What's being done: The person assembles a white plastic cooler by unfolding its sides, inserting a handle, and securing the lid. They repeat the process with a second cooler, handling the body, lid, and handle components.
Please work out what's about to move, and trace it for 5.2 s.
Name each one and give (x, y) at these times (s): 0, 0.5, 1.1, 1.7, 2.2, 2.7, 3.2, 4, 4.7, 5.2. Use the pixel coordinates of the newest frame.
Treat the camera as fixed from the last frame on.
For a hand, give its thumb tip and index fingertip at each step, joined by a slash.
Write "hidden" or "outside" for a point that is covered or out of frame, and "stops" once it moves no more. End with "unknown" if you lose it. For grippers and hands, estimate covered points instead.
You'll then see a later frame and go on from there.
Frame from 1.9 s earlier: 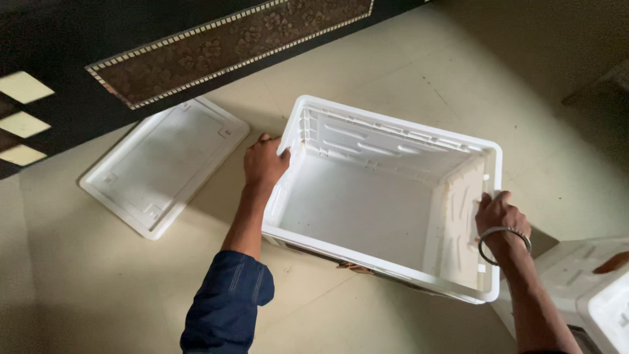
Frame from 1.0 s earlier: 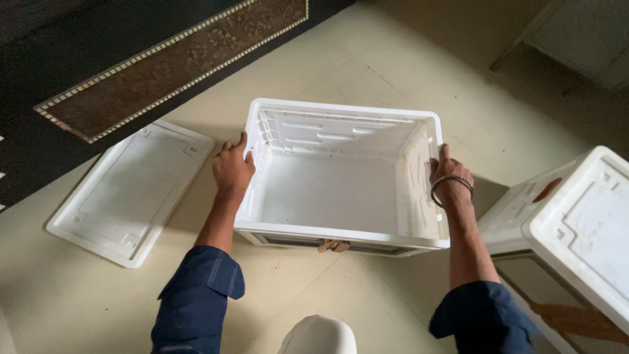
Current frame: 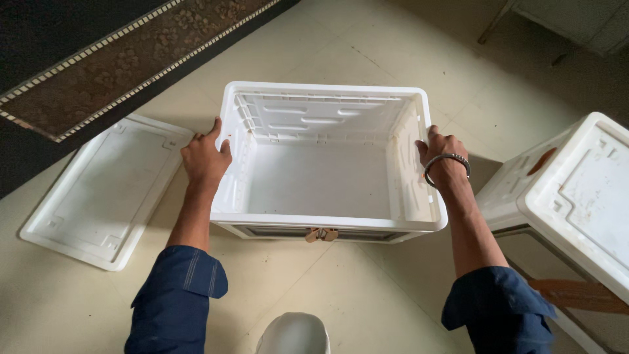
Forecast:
left hand: (227, 144)/(218, 120) (234, 138)/(223, 119) (240, 149)/(216, 115) (236, 153)/(224, 137) (241, 151)/(224, 130) (246, 150)/(225, 128) (243, 150)/(220, 129) (214, 155)/(214, 144) (148, 183)/(153, 168) (59, 229)/(76, 207)
right hand: (417, 143)/(434, 137) (405, 148)/(435, 125) (405, 144)/(438, 121) (400, 151)/(433, 130) (394, 167)/(431, 129) (394, 170)/(430, 134) (397, 171)/(425, 131) (398, 167)/(421, 126) (261, 161)/(262, 141) (169, 170)/(174, 160)

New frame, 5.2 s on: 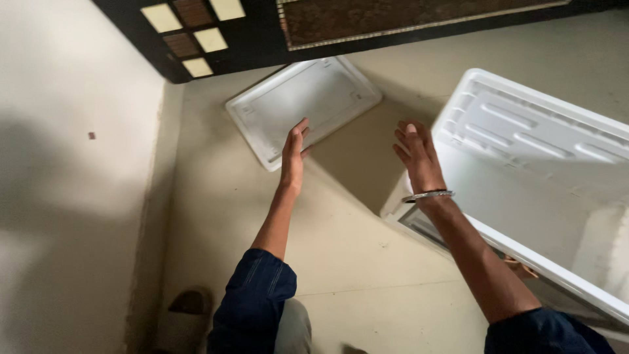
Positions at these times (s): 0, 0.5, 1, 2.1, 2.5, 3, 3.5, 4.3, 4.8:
white rectangular plastic lid: (304, 108) (304, 108) (304, 108) (304, 108) (299, 107) (284, 149) (266, 177) stops
left hand: (296, 130)/(304, 119) (248, 142)/(260, 131) (269, 166)/(269, 159) (268, 172)/(264, 156) (269, 182)/(267, 166) (238, 208)/(236, 205) (200, 224)/(197, 235) (194, 212)/(169, 206) (194, 209)/(178, 213)
right hand: (413, 127)/(408, 119) (343, 129)/(340, 127) (327, 140)/(313, 144) (329, 147)/(319, 148) (327, 149)/(318, 150) (322, 150)/(319, 153) (320, 156)/(327, 159) (332, 175)/(340, 160) (334, 170)/(340, 165)

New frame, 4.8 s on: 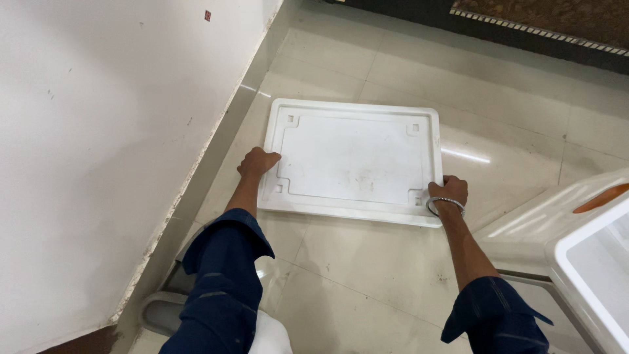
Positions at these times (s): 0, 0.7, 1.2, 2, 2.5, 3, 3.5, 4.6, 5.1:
white rectangular plastic lid: (352, 160) (362, 157) (367, 152) (468, 157) (621, 206) outside outside outside outside
left hand: (277, 160)/(259, 155) (273, 152)/(262, 152) (271, 156)/(266, 157) (319, 138)/(315, 133) (414, 131)/(404, 127) (571, 160)/(546, 150) outside outside outside
right hand: (433, 186)/(440, 182) (449, 174)/(464, 176) (458, 163)/(477, 162) (580, 178)/(589, 187) outside outside outside outside outside

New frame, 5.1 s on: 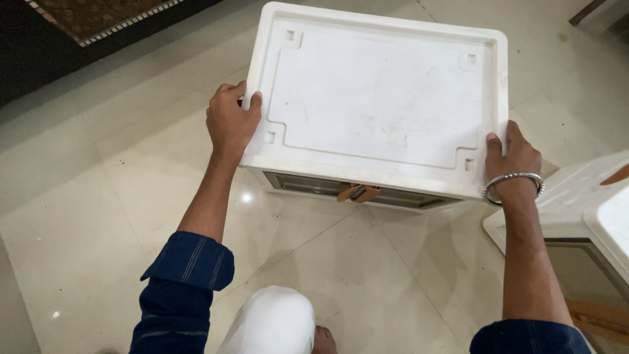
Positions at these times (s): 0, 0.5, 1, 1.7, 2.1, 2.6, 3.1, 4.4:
left hand: (258, 96)/(250, 85) (258, 96)/(247, 85) (257, 97)/(252, 73) (258, 99)/(253, 77) (256, 99)/(253, 77) (255, 97)/(250, 75) (256, 101)/(252, 80) (259, 91)/(254, 71)
right hand: (490, 136)/(504, 129) (490, 135)/(500, 128) (487, 137)/(506, 117) (475, 132)/(501, 115) (429, 119)/(464, 82) (352, 105)/(379, 66) (357, 77)/(373, 72) (460, 112)/(506, 94)

